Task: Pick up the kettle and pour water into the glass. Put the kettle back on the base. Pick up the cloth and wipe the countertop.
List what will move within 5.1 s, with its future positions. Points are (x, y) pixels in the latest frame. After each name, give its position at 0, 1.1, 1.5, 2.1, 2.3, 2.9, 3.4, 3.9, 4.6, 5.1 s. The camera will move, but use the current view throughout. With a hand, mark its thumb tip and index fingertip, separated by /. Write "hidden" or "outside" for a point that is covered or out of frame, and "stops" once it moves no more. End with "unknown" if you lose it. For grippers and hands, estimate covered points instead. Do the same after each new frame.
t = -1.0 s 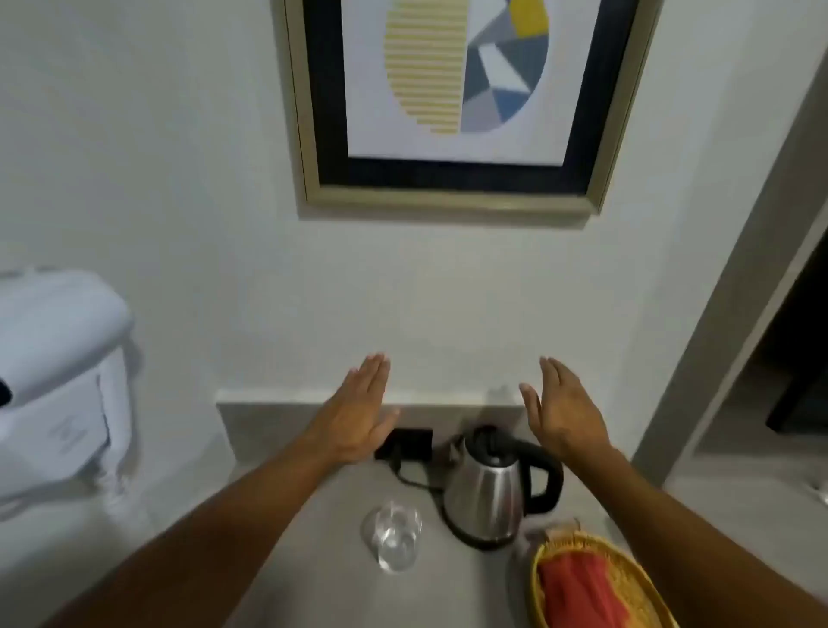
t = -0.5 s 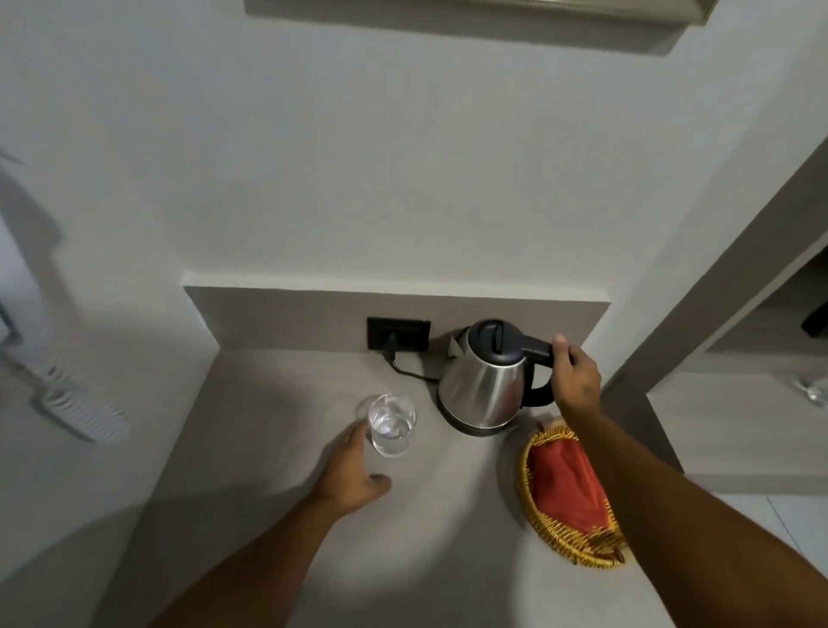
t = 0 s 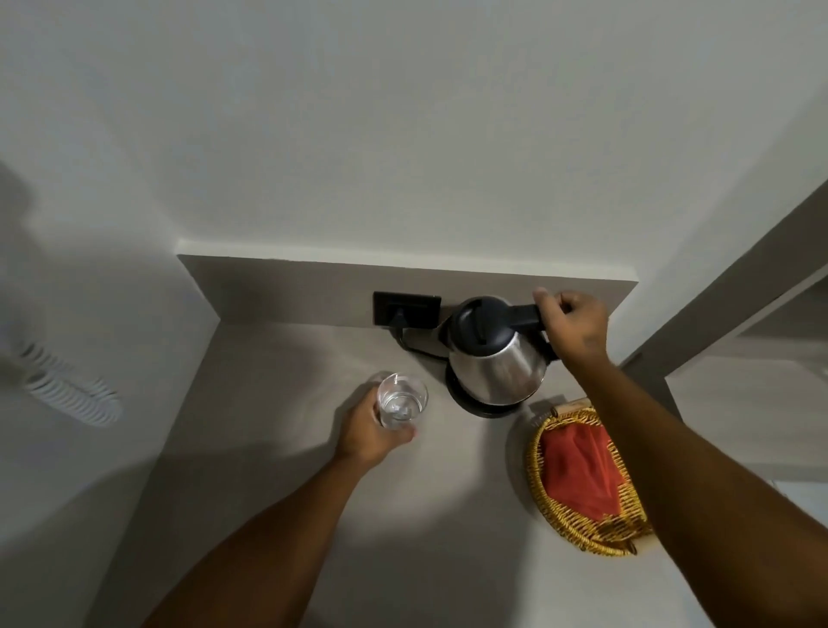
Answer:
steel electric kettle with black handle: (497, 350) (463, 316) (470, 308) (466, 318) (456, 336) (496, 343) (500, 352) stops
red cloth: (580, 469) (580, 469) (580, 469) (580, 469) (580, 469) (580, 469) (580, 469) (580, 469) (574, 444) (474, 428)
left hand: (414, 439)/(395, 389) (413, 439)/(394, 399) (413, 441)/(393, 397) (412, 442)/(389, 398) (412, 441)/(390, 400) (416, 432)/(394, 379) (414, 443)/(393, 389) (413, 444)/(392, 392) (407, 447)/(388, 407) (420, 441)/(395, 390)
right hand: (539, 291)/(540, 319) (386, 325)/(423, 321) (391, 315)/(431, 313) (391, 316)/(432, 315) (401, 315)/(439, 323) (561, 303)/(554, 321) (572, 318)/(564, 343) (579, 312)/(564, 334) (554, 456)/(575, 432) (459, 449)/(473, 414)

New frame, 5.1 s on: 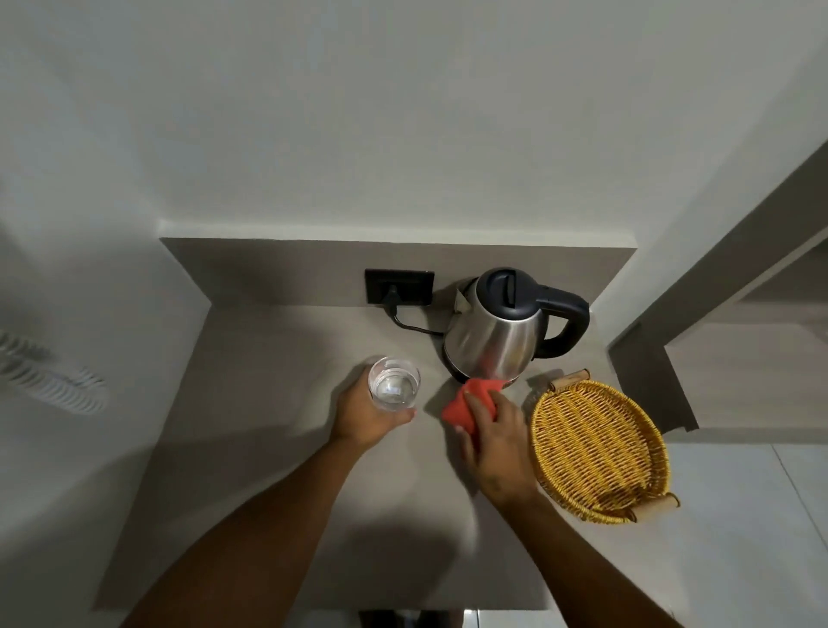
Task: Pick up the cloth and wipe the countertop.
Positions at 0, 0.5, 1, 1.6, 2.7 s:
clear drinking glass: (393, 385) (364, 347) (357, 354) (375, 376) (384, 391)
red cloth: (471, 403) (372, 416) (410, 452) (447, 405) (571, 415)
left hand: (417, 417)/(391, 367) (393, 374)/(366, 335) (383, 386)/(353, 343) (401, 405)/(372, 361) (392, 428)/(360, 385)
right hand: (456, 424)/(470, 389) (365, 446)/(366, 413) (402, 489)/(405, 458) (435, 423)/(447, 392) (548, 421)/(575, 403)

